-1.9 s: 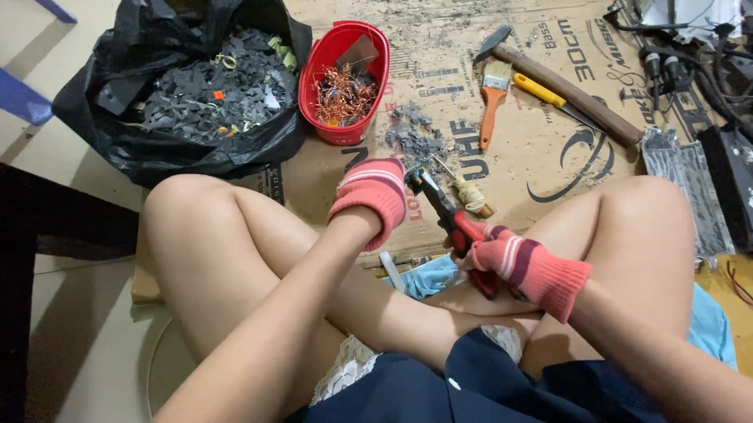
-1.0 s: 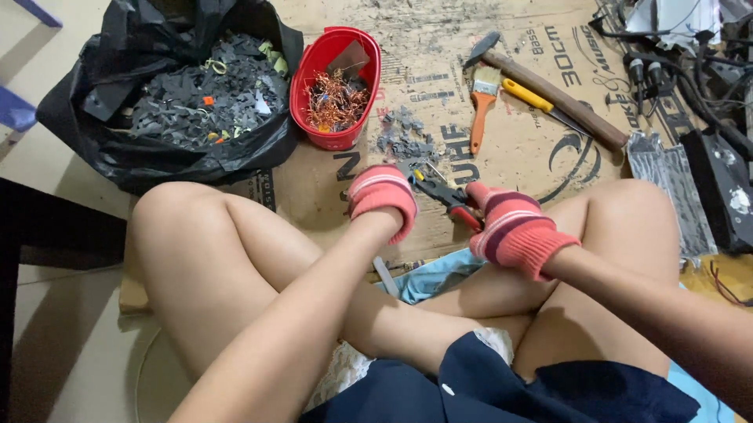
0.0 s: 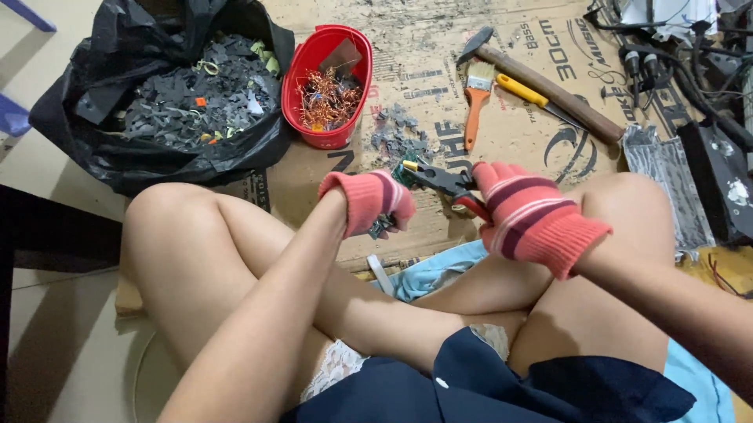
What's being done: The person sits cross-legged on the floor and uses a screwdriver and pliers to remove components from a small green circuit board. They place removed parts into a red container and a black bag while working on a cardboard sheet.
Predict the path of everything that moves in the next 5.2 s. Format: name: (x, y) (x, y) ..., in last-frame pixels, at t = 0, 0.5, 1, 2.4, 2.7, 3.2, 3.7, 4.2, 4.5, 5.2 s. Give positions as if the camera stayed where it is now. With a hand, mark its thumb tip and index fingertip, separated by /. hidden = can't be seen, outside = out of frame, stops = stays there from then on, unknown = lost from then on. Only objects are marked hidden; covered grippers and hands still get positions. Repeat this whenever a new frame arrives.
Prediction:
red and black pliers: (456, 188) (450, 189) (445, 213) (489, 246) (480, 240) (488, 217) (479, 148) (476, 156) stops
green circuit board: (395, 197) (395, 138) (386, 199) (398, 207) (389, 202) (375, 194) (377, 189) (377, 179) (383, 171) (391, 182)
small yellow square component: (411, 166) (421, 133) (402, 200) (405, 152) (407, 164) (297, 129) (165, 89) stops
small screwdriver with wrapped handle: (443, 187) (443, 187) (443, 187) (443, 187) (443, 187) (443, 187) (443, 187) (405, 156) (400, 157) (395, 162)
left hand: (399, 217)/(399, 223) (403, 190)/(403, 161) (378, 222)/(384, 202) (386, 142)/(403, 142) (392, 151)/(399, 156) (208, 96)/(168, 70) (389, 215)/(354, 180) (378, 213)/(348, 169) (383, 208)/(358, 164) (387, 215)/(370, 181)
right hand: (488, 222)/(472, 181) (472, 248)/(448, 218) (487, 234)/(462, 225) (499, 286)/(442, 251) (484, 269)/(440, 241) (490, 231)/(471, 211) (474, 177)/(495, 160) (408, 184)/(425, 188) (397, 187)/(408, 198) (408, 191)/(404, 199)

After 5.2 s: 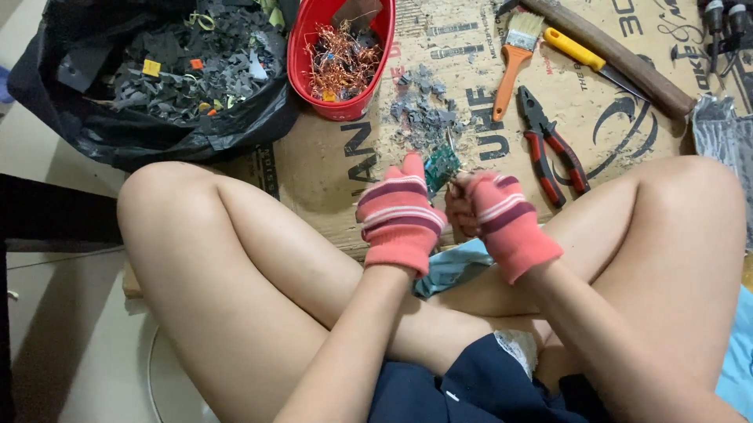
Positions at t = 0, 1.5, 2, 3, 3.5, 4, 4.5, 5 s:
red and black pliers: (544, 139) (556, 132) (545, 124) (485, 198) (482, 198) (484, 200) (514, 223) (507, 205)
green circuit board: (437, 170) (430, 162) (381, 167) (416, 177) (421, 180) (423, 182) (444, 207) (424, 198)
small screwdriver with wrapped handle: (459, 172) (487, 194) stops
left hand: (429, 207)/(410, 165) (445, 201)/(413, 170) (400, 181)/(393, 174) (439, 189)/(436, 179) (441, 193)/(441, 184) (443, 194)/(432, 192) (426, 230)/(464, 231) (396, 204)/(435, 218)
right hand: (457, 182)/(452, 191) (525, 180)/(550, 151) (522, 171)/(538, 160) (497, 243)/(481, 216) (490, 232)/(482, 218) (493, 249)/(499, 203) (532, 272)/(514, 261) (533, 253)/(504, 233)

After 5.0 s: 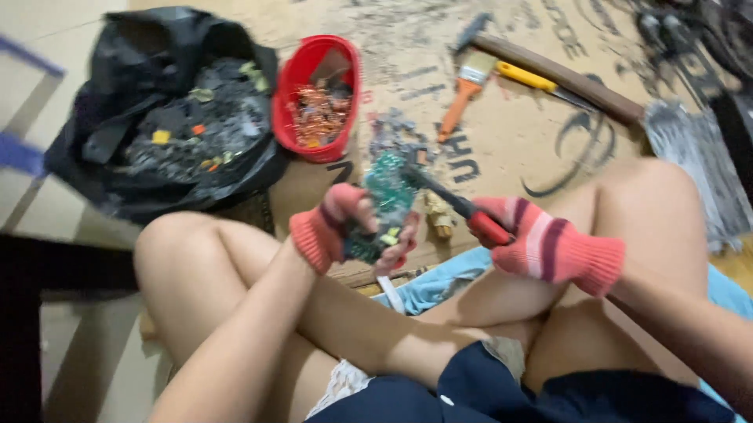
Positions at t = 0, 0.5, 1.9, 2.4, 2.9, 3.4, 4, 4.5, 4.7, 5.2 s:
red and black pliers: (468, 213) (463, 234) (472, 203) (473, 197) (476, 185) (476, 200) (512, 205) (493, 224) (496, 221) (482, 232)
green circuit board: (384, 206) (401, 173) (420, 137) (413, 142) (415, 173) (412, 183) (368, 184) (356, 202) stops
small black copper coil component: hidden hidden hidden hidden hidden hidden (458, 130) (437, 154) (432, 155) (421, 163)
left hand: (368, 216)/(404, 227) (414, 214)/(402, 199) (398, 166)/(401, 119) (407, 187)/(404, 154) (402, 188)/(419, 185) (384, 196)/(419, 201) (373, 208)/(375, 206) (408, 151)/(403, 143) (422, 162)/(418, 161) (412, 161)/(410, 158)
right hand: (504, 257)/(475, 241) (494, 285)/(446, 265) (456, 269)/(430, 231) (451, 251)/(429, 223) (478, 230)/(464, 208) (495, 253)/(454, 230) (520, 258)/(468, 219) (513, 253)/(458, 235) (518, 245)/(461, 232) (509, 251)/(456, 240)

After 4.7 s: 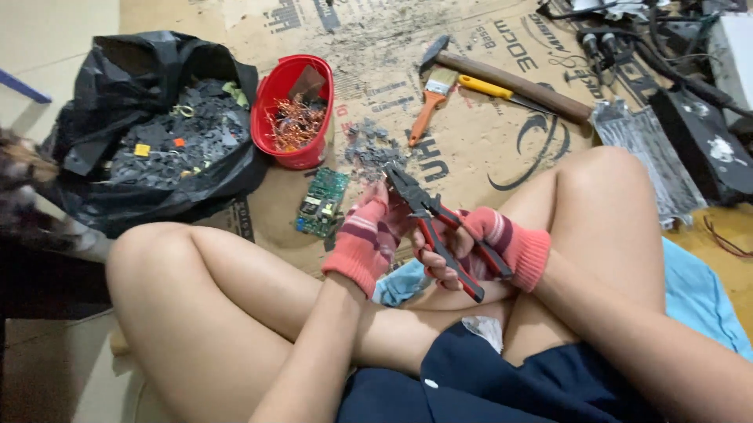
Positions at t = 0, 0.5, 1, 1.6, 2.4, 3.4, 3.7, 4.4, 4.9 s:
red and black pliers: (435, 221) (424, 235) (486, 175) (451, 202) stops
small black copper coil component: (386, 173) (378, 181) (363, 196) (408, 215) (405, 216) (404, 231) (394, 239) (393, 201) (357, 205)
left hand: (379, 180)/(378, 182) (373, 182)/(372, 180) (357, 193)/(368, 208) (413, 232)/(408, 219) (369, 217)/(369, 204) (398, 209)/(391, 214) (386, 216)/(384, 214) (385, 200)/(391, 190) (344, 202)/(349, 197)
right hand: (467, 247)/(416, 239) (460, 252)/(413, 247) (485, 175)/(492, 154) (411, 202)/(411, 213) (413, 206)/(413, 215) (407, 226)/(415, 237) (394, 235)/(403, 237) (388, 213)/(394, 197) (449, 162)/(452, 154)

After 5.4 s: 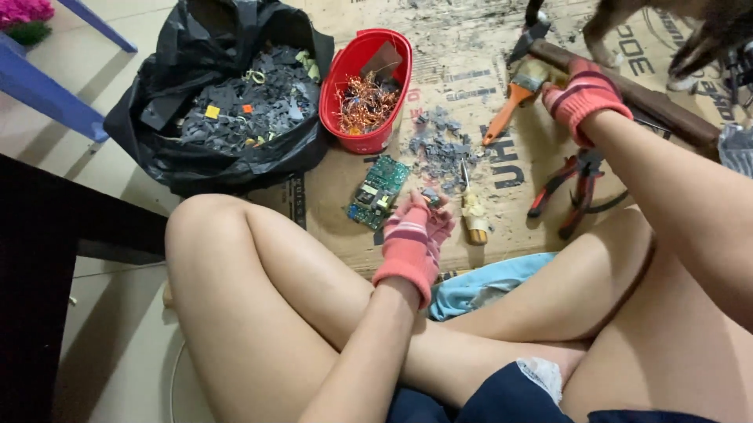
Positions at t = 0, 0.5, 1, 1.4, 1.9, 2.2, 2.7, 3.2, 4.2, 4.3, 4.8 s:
small black copper coil component: (433, 199) (434, 197) (445, 190) (447, 193) (450, 197) (452, 196) (450, 197) (451, 200) (457, 194) (460, 194) (463, 193)
yellow-handled knife: (565, 82) (544, 123) (507, 196) (447, 249) (451, 251) (453, 247) (452, 245) (457, 241) (466, 239) stops
left hand: (414, 191)/(430, 193) (415, 183)/(425, 189) (428, 182)/(435, 177) (437, 201)/(430, 190) (437, 209)/(438, 195) (438, 212)/(439, 196) (438, 214)/(441, 195) (439, 209)/(444, 199) (449, 206)/(452, 196) stops
right hand: (548, 93)/(568, 83) (608, 109)/(608, 116) (508, 200)/(494, 185) (449, 231)/(454, 189) (442, 232)/(452, 203) (444, 230)/(456, 202) (443, 225)/(451, 199) (447, 222)/(451, 201) (455, 216)/(468, 197) (458, 214)/(465, 198) (460, 214)/(471, 205)

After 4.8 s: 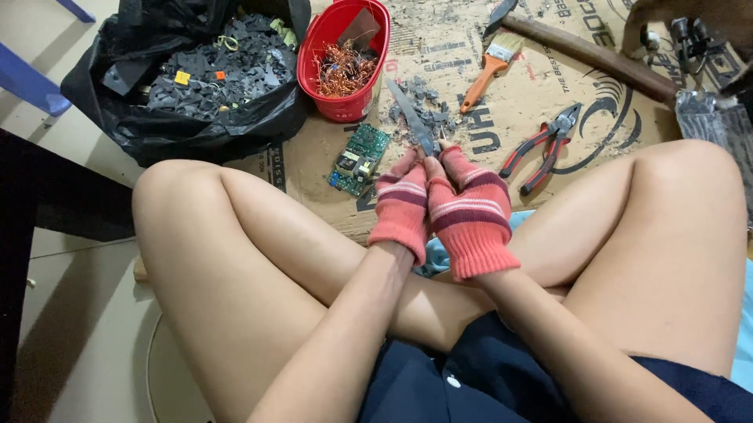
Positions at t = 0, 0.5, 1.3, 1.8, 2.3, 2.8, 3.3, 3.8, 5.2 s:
small black copper coil component: (432, 148) (433, 155) (430, 154) (427, 154) (424, 161) (421, 158) (425, 159) (418, 156) (427, 159)
yellow-handled knife: (428, 150) (447, 147) (437, 171) (435, 172) (425, 174) (419, 167) (467, 135) (426, 170) (469, 138)
left hand: (423, 161)/(424, 149) (420, 145)/(411, 150) (416, 140)/(418, 152) (408, 137)/(408, 154) (411, 148)/(412, 154) (412, 162)/(414, 156) (412, 143)/(410, 150) (393, 151)/(407, 163) (407, 142)/(415, 151)
right hand: (427, 157)/(437, 153) (449, 149)/(441, 150) (445, 181)/(437, 140) (440, 182)/(435, 145) (429, 186)/(427, 154) (420, 178)/(422, 157) (462, 153)/(454, 140) (430, 185)/(425, 151) (468, 149)/(462, 138)

